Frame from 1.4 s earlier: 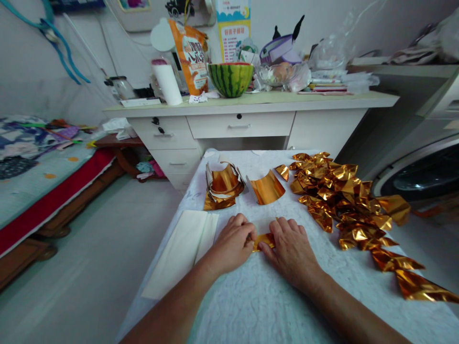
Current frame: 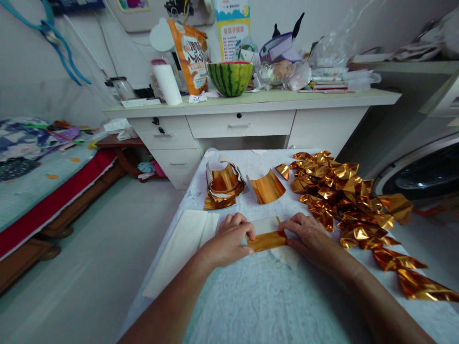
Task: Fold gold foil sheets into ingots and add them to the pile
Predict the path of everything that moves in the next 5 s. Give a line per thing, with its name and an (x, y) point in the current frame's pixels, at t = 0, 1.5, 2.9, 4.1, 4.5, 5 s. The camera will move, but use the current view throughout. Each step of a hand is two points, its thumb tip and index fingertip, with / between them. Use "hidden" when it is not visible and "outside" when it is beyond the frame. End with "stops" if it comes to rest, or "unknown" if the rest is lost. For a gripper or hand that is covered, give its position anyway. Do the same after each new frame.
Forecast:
left hand: (249, 251)/(253, 242) (257, 262)/(253, 243) (247, 227)/(250, 234) (265, 269)/(260, 256) (260, 250)/(259, 256) (262, 246)/(259, 255)
right hand: (288, 237)/(279, 233) (285, 241)/(279, 237) (280, 250)/(274, 256) (274, 252)/(274, 256) (275, 248)/(275, 254) (274, 246)/(274, 253)

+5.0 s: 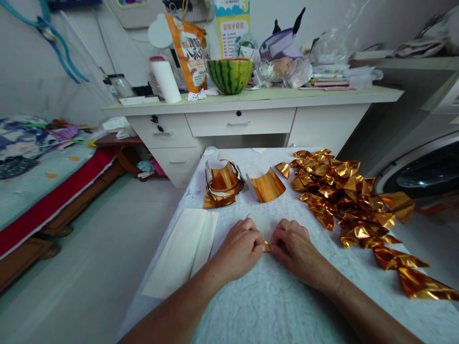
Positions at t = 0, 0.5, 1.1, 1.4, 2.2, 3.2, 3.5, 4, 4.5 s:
gold foil sheet with white backing: (266, 244) (265, 244) (267, 245) (266, 245) (265, 244) (268, 244) (267, 243) (259, 239) (261, 229)
left hand: (261, 245)/(259, 253) (259, 246)/(258, 252) (259, 245)/(258, 251) (257, 246)/(261, 249) (259, 249)/(263, 250) (253, 251)/(265, 250) (258, 246)/(262, 246) (245, 230)/(249, 215) (250, 231)/(251, 214)
right hand: (274, 245)/(274, 252) (274, 246)/(275, 252) (274, 245)/(274, 251) (274, 245)/(274, 251) (268, 246)/(269, 246) (285, 241)/(276, 228) (276, 243)/(278, 232) (276, 245)/(274, 229) (280, 235)/(278, 218)

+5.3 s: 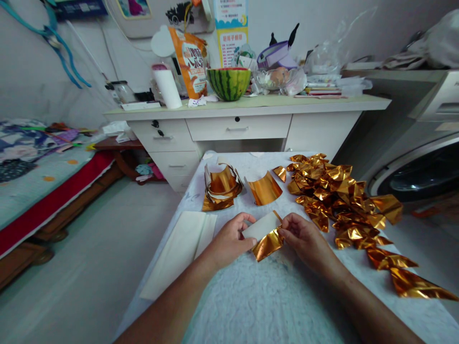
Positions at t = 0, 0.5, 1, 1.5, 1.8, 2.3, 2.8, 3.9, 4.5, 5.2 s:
left hand: (256, 242)/(256, 224) (259, 245)/(259, 223) (254, 239)/(255, 220) (255, 244)/(258, 223) (252, 241)/(257, 234) (250, 246)/(259, 251) (249, 267)/(252, 257) (252, 261)/(254, 259) (251, 257)/(253, 261) (253, 255)/(252, 258)
right hand: (277, 230)/(285, 233) (277, 228)/(282, 231) (284, 245)/(275, 234) (280, 248)/(268, 246) (275, 251)/(263, 251) (271, 250)/(262, 256) (270, 253)/(264, 258) (266, 255)/(261, 259) (267, 254)/(263, 258) (266, 248)/(264, 256)

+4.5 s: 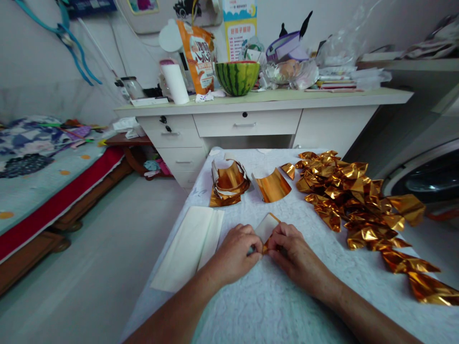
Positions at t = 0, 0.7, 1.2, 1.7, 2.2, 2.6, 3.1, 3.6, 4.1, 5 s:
left hand: (259, 254)/(260, 258) (260, 252)/(260, 255) (259, 251)/(258, 256) (258, 250)/(257, 255) (258, 250)/(259, 253) (261, 251)/(259, 250) (254, 245)/(257, 250) (262, 254)/(258, 249) (260, 254)/(261, 251) (258, 251)/(260, 252)
right hand: (275, 252)/(271, 256) (274, 245)/(272, 253) (274, 243)/(271, 251) (273, 243)/(270, 249) (273, 244)/(271, 246) (272, 243)/(269, 246) (273, 243)/(269, 246) (270, 248)/(269, 249) stops

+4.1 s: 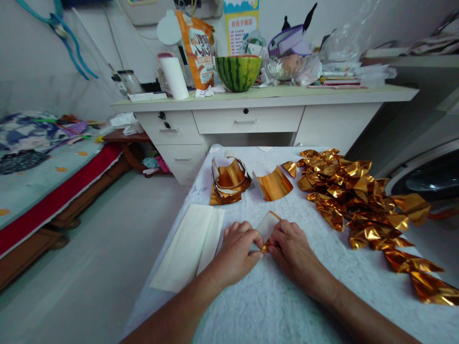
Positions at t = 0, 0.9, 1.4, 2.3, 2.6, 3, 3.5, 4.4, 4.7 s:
left hand: (261, 253)/(262, 249) (259, 250)/(260, 251) (257, 250)/(259, 250) (258, 246)/(260, 246) (257, 247)/(260, 246) (257, 248)/(260, 247) (256, 247)/(261, 247) (263, 247)/(262, 219) (260, 234)/(247, 204)
right hand: (273, 245)/(270, 250) (272, 243)/(270, 250) (273, 244)/(270, 248) (271, 245)/(271, 244) (283, 247)/(269, 237) (289, 249)/(267, 235) (290, 224)/(285, 219) (282, 227)/(290, 228) (282, 226)/(286, 218)

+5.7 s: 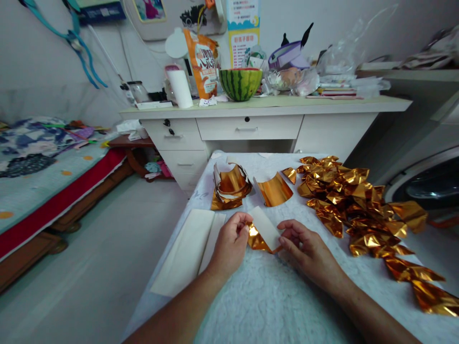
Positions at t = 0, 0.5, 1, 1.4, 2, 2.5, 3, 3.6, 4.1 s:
gold foil sheet with white backing: (263, 232) (263, 240) (259, 249) (260, 247) (261, 248) (262, 245) stops
left hand: (248, 228)/(251, 222) (252, 228)/(254, 218) (259, 229)/(259, 226) (249, 231)/(259, 227) (253, 255)/(255, 256) (253, 254)/(260, 259) (253, 256)/(258, 262) (250, 256)/(258, 261) (254, 259)/(256, 260)
right hand: (280, 239)/(278, 233) (289, 263)/(271, 239) (277, 267)/(264, 272) (267, 264)/(262, 268) (272, 267)/(264, 271) (269, 269)/(265, 274) (267, 259)/(265, 264) (267, 255)/(267, 261) (268, 255)/(266, 260)

